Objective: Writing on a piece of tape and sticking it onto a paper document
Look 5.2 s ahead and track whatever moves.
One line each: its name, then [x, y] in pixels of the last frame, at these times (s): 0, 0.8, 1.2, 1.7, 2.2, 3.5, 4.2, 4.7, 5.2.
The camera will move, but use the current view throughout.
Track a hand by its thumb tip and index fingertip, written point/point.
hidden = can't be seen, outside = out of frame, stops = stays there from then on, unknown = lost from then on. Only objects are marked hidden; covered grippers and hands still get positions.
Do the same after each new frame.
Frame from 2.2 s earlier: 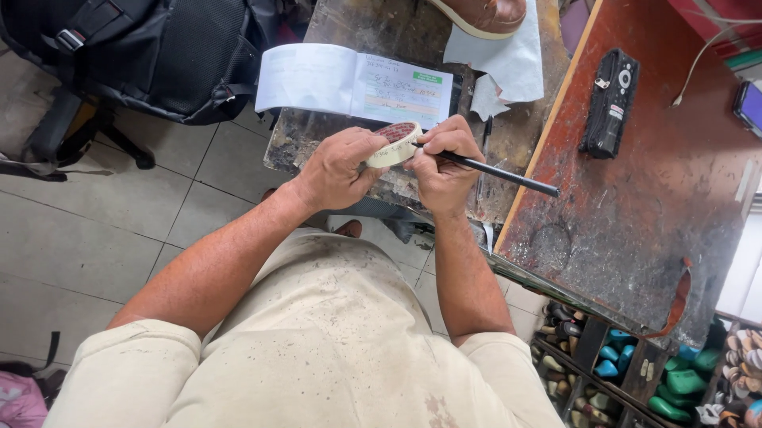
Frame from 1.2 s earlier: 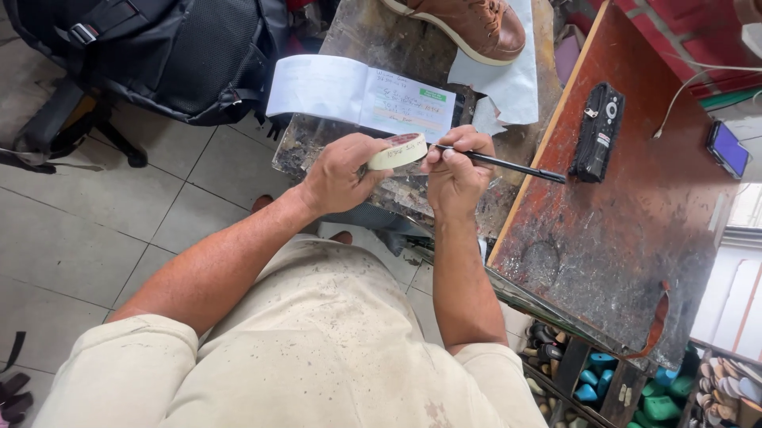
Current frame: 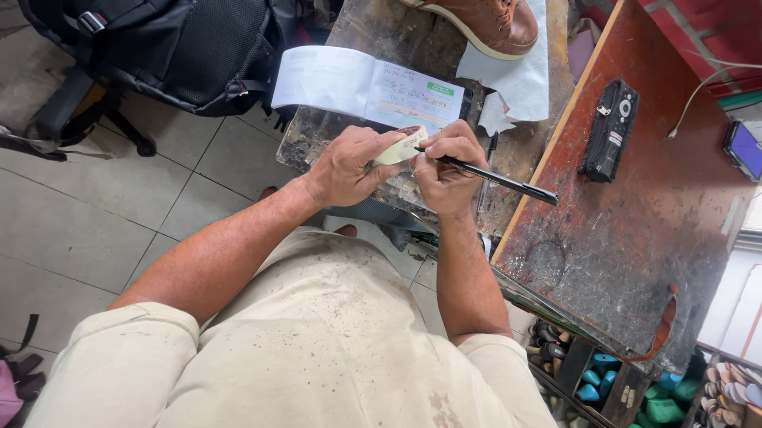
black marker pen: [488, 175] [487, 177] [485, 176] [490, 173] [490, 174] [495, 169] [502, 159] [499, 169] [497, 173]
left hand: [403, 171]/[408, 135] [404, 168]/[410, 134] [404, 169]/[410, 135] [405, 170]/[410, 135] [405, 169]/[411, 135] [405, 172]/[411, 136] [400, 172]/[407, 139] [396, 165]/[403, 148] [393, 164]/[391, 160]
right hand: [420, 149]/[430, 156] [417, 151]/[427, 162] [420, 153]/[429, 161] [424, 151]/[431, 159] [425, 148]/[433, 159] [434, 143]/[443, 155] [437, 146]/[450, 153] [433, 146]/[446, 158] [430, 150]/[443, 160]

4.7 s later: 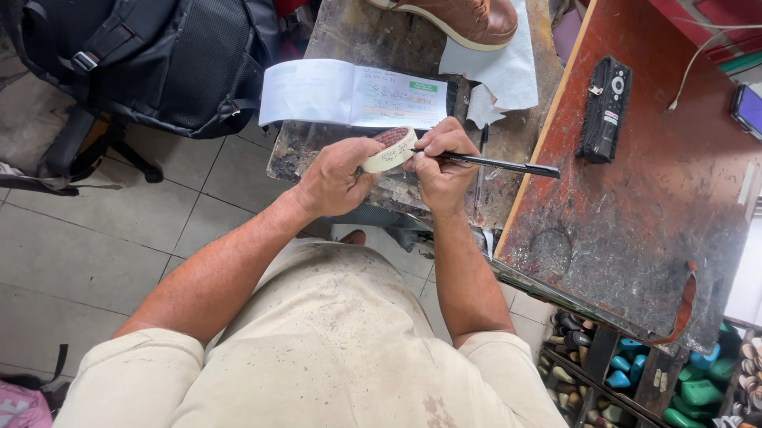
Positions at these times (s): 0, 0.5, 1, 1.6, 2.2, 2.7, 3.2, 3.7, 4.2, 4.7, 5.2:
black marker pen: [486, 162] [485, 166] [481, 168] [483, 166] [483, 163] [482, 159] [476, 175] stops
left hand: [383, 168]/[389, 151] [380, 168]/[377, 165] [376, 170]/[373, 168] [376, 168]/[372, 168] [375, 169]/[371, 167] [377, 175]/[371, 171] stops
right hand: [417, 146]/[432, 156] [414, 150]/[429, 159] [414, 149]/[426, 159] [416, 147]/[428, 158] [416, 146]/[429, 157] [411, 158]/[427, 162] [406, 158]/[420, 166] [406, 157]/[418, 167] [407, 157]/[418, 168] stops

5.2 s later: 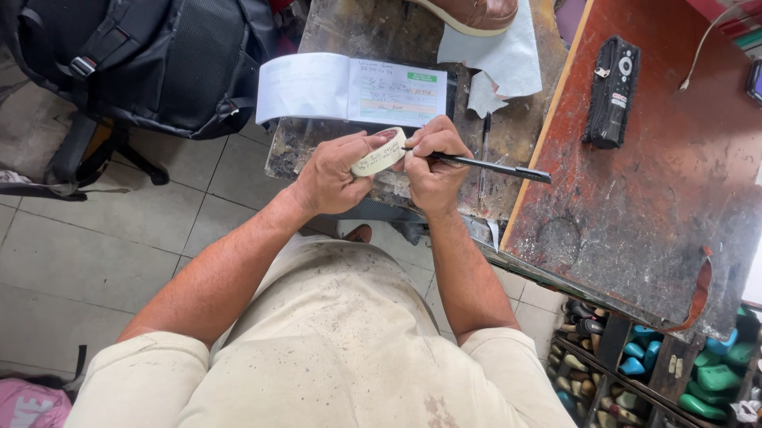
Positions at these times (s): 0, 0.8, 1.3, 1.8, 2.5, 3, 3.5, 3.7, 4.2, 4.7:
black marker pen: [477, 164] [485, 147] [481, 159] [477, 157] [484, 157] [477, 159] stops
left hand: [372, 168]/[370, 166] [371, 167]/[372, 158] [385, 170]/[381, 138] [389, 168]/[387, 133] stops

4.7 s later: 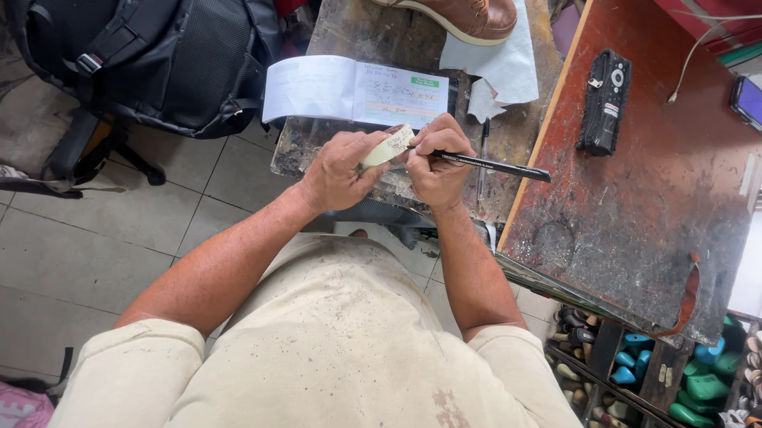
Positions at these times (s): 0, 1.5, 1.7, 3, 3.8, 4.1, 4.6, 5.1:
left hand: [393, 164]/[394, 134] [386, 166]/[393, 144] stops
right hand: [415, 142]/[425, 154] [407, 150]/[419, 159] [410, 149]/[420, 158] [416, 146]/[427, 156] [419, 160]/[433, 165] [416, 150]/[430, 155] stops

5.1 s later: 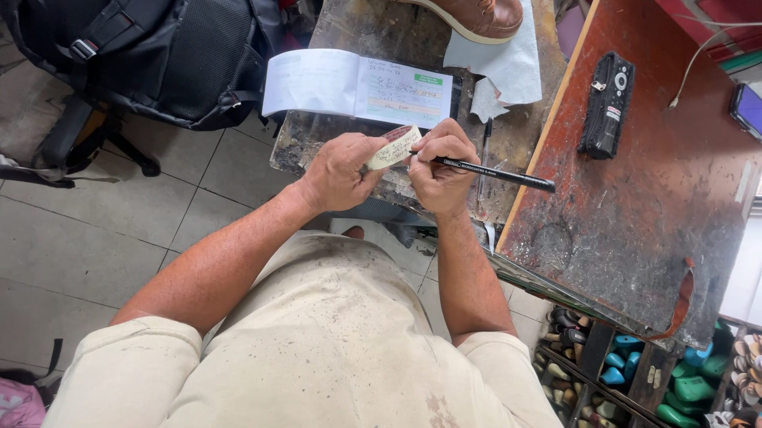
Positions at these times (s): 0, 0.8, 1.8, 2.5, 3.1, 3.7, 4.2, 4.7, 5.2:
black marker pen: [482, 170] [488, 167] [481, 169] [482, 169] [485, 168] [479, 170] [482, 166] [487, 162] [490, 156]

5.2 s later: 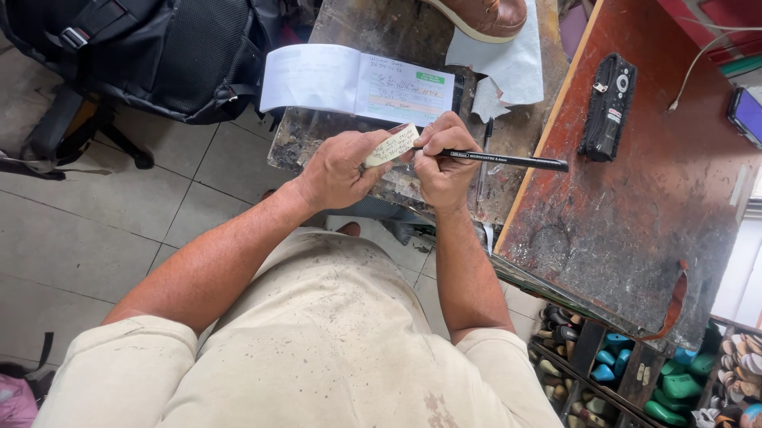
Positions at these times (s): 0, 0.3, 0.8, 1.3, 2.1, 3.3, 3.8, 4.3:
roll of masking tape: [392, 145] [387, 158] [388, 147] [385, 145] [386, 145] [387, 146] [390, 145] [380, 174]
black marker pen: [492, 157] [479, 187] [492, 185] [478, 172] [481, 168] [496, 151] [469, 147] [469, 147]
left hand: [394, 164]/[398, 138] [383, 176]/[388, 161] [383, 166]/[371, 161] [383, 164]/[368, 162] [385, 160]/[366, 161] [382, 165]/[366, 163] [386, 164]/[379, 149] [354, 187]/[351, 124]
right hand: [415, 148]/[428, 156] [406, 187]/[416, 192] [419, 171]/[429, 179] [405, 152]/[418, 162] [408, 149]/[420, 161] [418, 159]/[430, 158] [448, 189]/[474, 156] [371, 199]/[382, 186]

